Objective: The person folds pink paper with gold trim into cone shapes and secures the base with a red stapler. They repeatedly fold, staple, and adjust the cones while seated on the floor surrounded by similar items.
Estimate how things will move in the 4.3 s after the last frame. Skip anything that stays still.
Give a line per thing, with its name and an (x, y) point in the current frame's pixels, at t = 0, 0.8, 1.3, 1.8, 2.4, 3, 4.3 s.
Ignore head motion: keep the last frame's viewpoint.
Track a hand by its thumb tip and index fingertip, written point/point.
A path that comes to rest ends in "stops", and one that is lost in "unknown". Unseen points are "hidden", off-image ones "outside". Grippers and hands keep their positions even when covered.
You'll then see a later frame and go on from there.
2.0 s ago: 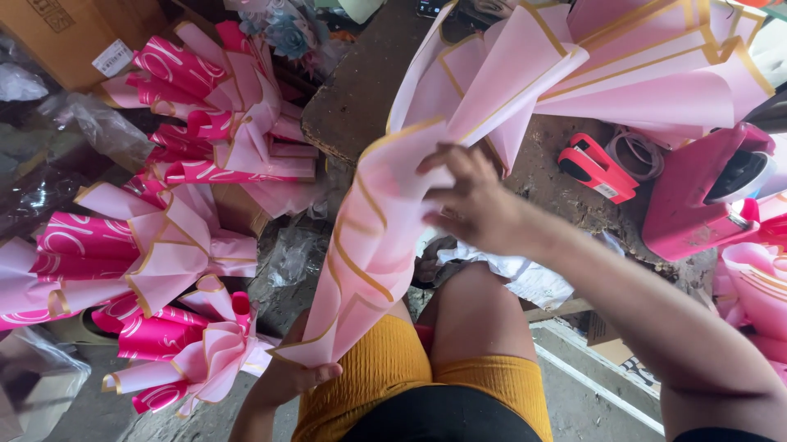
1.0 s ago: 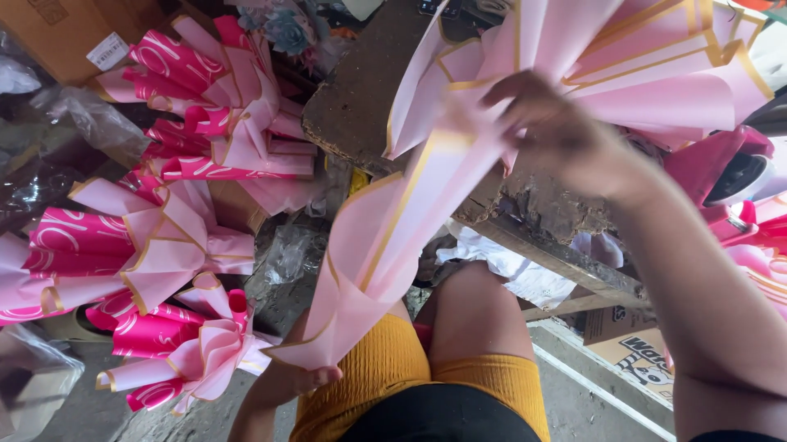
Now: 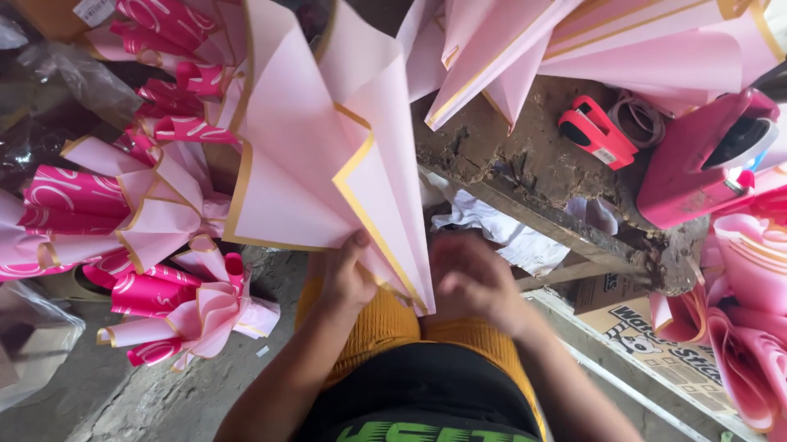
pink gold-trimmed paper cone: (295, 166) (309, 207) (347, 188) (323, 172) (324, 173) (331, 178) (305, 169)
pink gold-trimmed paper cone: (381, 166) (397, 165) (428, 169) (394, 148) (379, 149) (380, 148) (373, 146)
left hand: (374, 229)/(374, 206) (377, 247)/(362, 224) (435, 292)/(410, 255) (418, 282)/(403, 233) (419, 258)/(399, 225) (420, 240)/(387, 209) (415, 272)/(390, 236)
right hand: (447, 274)/(437, 246) (426, 293)/(425, 296) (434, 284)/(434, 288) (445, 273)/(441, 269) (427, 257)/(429, 246) (426, 260)/(430, 253) (426, 266)/(427, 258)

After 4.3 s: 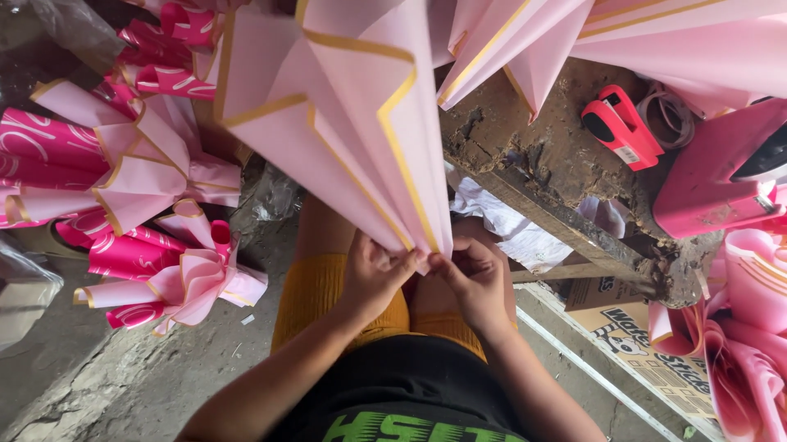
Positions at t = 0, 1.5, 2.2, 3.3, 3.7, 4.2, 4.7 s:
red stapler: (621, 128) (621, 128) (621, 128) (614, 110) (492, 288) (474, 279) (476, 277)
pink gold-trimmed paper cone: (314, 141) (341, 134) (351, 136) (349, 131) (355, 147) (362, 146) (343, 141)
pink gold-trimmed paper cone: (393, 123) (403, 122) (420, 129) (409, 117) (417, 133) (433, 134) (409, 128)
left hand: (424, 262)/(399, 221) (438, 220)/(415, 200) (436, 230)/(417, 209) (447, 230)/(434, 224) (458, 227)/(419, 201) (466, 229)/(422, 198) (458, 226)/(416, 199)
right hand: (435, 256)/(436, 248) (446, 247)/(443, 243) (441, 251)/(439, 254) (588, 122)/(640, 92) (526, 249)/(488, 296) (497, 238)/(458, 255) (508, 243)/(465, 249)

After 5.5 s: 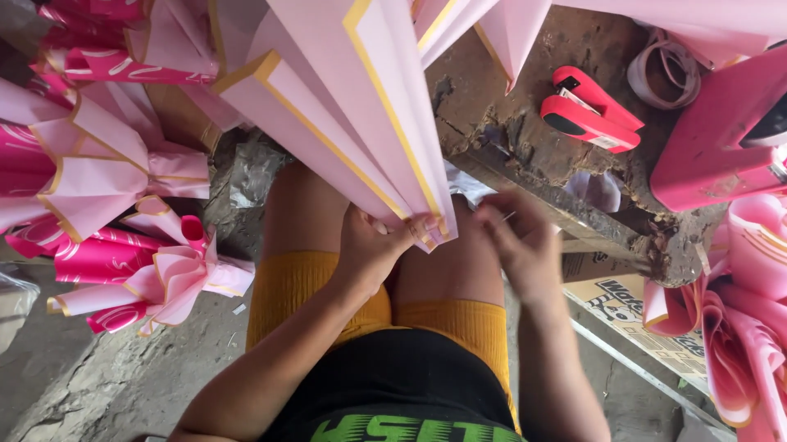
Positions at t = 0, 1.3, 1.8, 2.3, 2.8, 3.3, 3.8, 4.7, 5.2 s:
red stapler: (590, 112) (590, 112) (590, 112) (590, 112) (590, 112) (590, 112) (485, 259) (467, 259) (496, 220)
pink gold-trimmed paper cone: (314, 135) (318, 132) (336, 128) (337, 125) (334, 130) (324, 117) (308, 122) (303, 147) (238, 128)
pink gold-trimmed paper cone: (387, 110) (413, 115) (414, 116) (425, 112) (415, 117) (405, 112) (401, 100) (492, 103) (334, 91)
left hand: (432, 217)/(397, 184) (432, 231)/(405, 201) (436, 234)/(411, 197) (439, 240)/(413, 207) (436, 240)/(411, 207) (438, 231)/(415, 230) (442, 221)/(412, 183) (455, 234)/(423, 197) (410, 207)/(380, 170)
right hand: (483, 204)/(490, 191) (545, 172)/(555, 166) (442, 246)/(443, 252) (439, 251)/(440, 257) (437, 252)/(436, 258) (553, 122)/(633, 52) (525, 228)/(464, 233) (509, 219)/(469, 246) (545, 204)/(502, 195)

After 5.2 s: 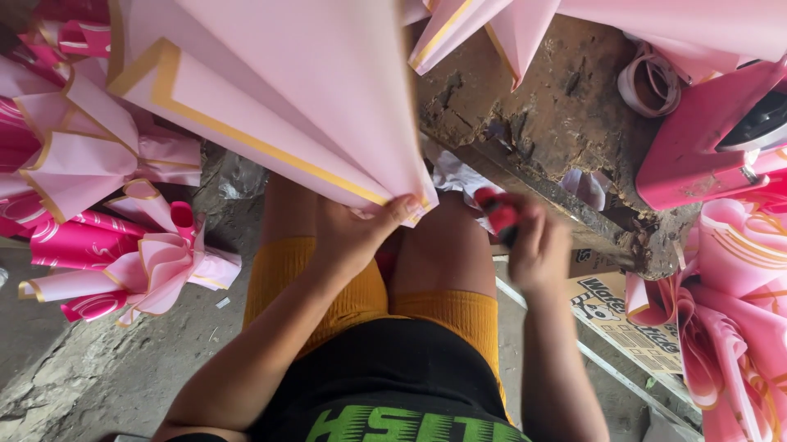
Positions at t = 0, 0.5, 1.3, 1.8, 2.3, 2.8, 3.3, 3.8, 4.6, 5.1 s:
red stapler: (499, 214) (592, 137) stops
pink gold-trimmed paper cone: (258, 110) (294, 106) (601, 80) (310, 53) (89, 74) (318, 34) (465, 26) stops
pink gold-trimmed paper cone: (357, 80) (400, 78) (645, 123) (488, 51) (374, 44) (512, 5) (549, 27) stops
pink gold-trimmed paper cone: hidden hidden outside (286, 140) (317, 195) (355, 207) (300, 177) (299, 128) (249, 141) (307, 222)
left hand: (415, 200)/(384, 165) (442, 229)/(423, 191) (366, 47)/(345, 58) (311, 253)/(306, 259) (329, 278)/(324, 282) (304, 348)/(290, 349) (275, 353)/(260, 335) (375, 290)/(365, 288) (204, 197)/(181, 201) (262, 249)/(198, 219)
right hand: (540, 203)/(498, 195) (526, 175)/(553, 148) (500, 242)/(498, 235) (387, 191)/(397, 177) (284, 156)/(305, 129) (458, 102)/(463, 96) (547, 128)/(582, 104) (385, 292)/(384, 300) (389, 282)/(384, 267) (386, 272)/(392, 237)

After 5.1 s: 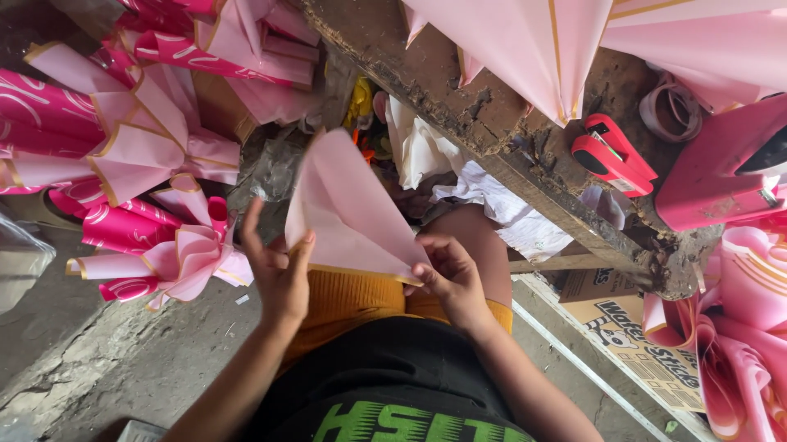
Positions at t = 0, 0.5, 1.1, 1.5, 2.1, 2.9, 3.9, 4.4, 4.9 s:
pink gold-trimmed paper cone: (507, 47) (507, 47) (507, 47) (507, 47) (508, 18) (532, 28) stops
pink gold-trimmed paper cone: (578, 49) (578, 49) (578, 49) (578, 49) (592, 32) (568, 44) stops
pink gold-trimmed paper cone: (347, 215) (345, 230) (338, 230) (292, 200) (259, 38) (411, 32) (328, 107) (332, 110) (338, 106)
pink gold-trimmed paper cone: (469, 68) (469, 68) (469, 68) (469, 68) (469, 68) outside (424, 67) (429, 81) (440, 87)
left hand: (307, 234)/(253, 202) (290, 242)/(285, 234) (251, 240)/(256, 245) (406, 271)/(381, 246) (397, 137)/(368, 90) (490, 132)/(482, 86) (432, 183)/(402, 151) stops
right hand: (414, 269)/(421, 238) (425, 274)/(420, 255) (425, 276)/(433, 266) (414, 277)/(419, 262) (585, 108)/(570, 117) outside (443, 181)/(440, 185) (445, 191)/(442, 193) (444, 194)/(441, 196)

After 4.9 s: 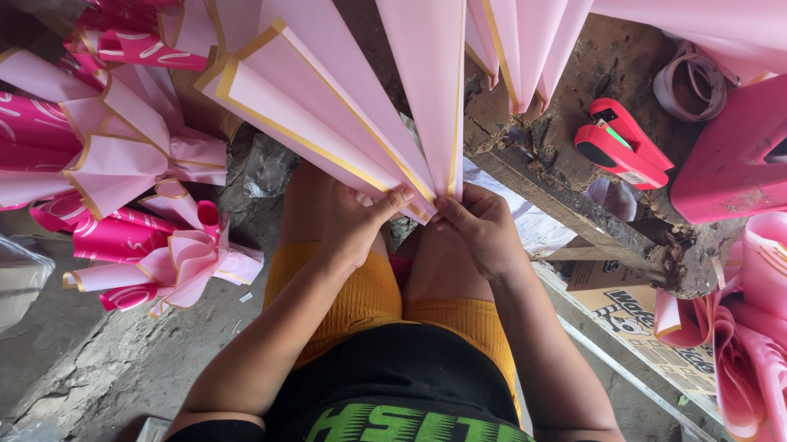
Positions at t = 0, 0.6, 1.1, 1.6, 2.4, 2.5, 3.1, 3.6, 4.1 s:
red stapler: (622, 145) (622, 145) (584, 176) (478, 243) (463, 232) (457, 229) (629, 128) (651, 141) (651, 141)
pink gold-trimmed paper cone: (320, 117) (320, 112) (324, 110) (342, 118) (333, 122) (334, 121) (327, 111) (336, 113) (359, 21)
pink gold-trimmed paper cone: (430, 86) (437, 86) (435, 82) (462, 79) (465, 85) (469, 84) (451, 74) (436, 79) (461, 20)
left hand: (424, 191)/(387, 159) (415, 193)/(392, 170) (421, 189)/(398, 165) (431, 203)/(404, 173) (427, 203)/(400, 178) (427, 205)/(399, 180) (419, 196)/(404, 164) (431, 209)/(404, 174) (454, 125)/(438, 102)
right hand: (439, 202)/(436, 204) (570, 174)/(566, 168) (611, 156)/(565, 155) (497, 208)/(472, 223) (492, 207)/(469, 223) (488, 206)/(468, 222) (667, 115)/(654, 129) (458, 193)/(460, 171) (532, 67)/(539, 46)

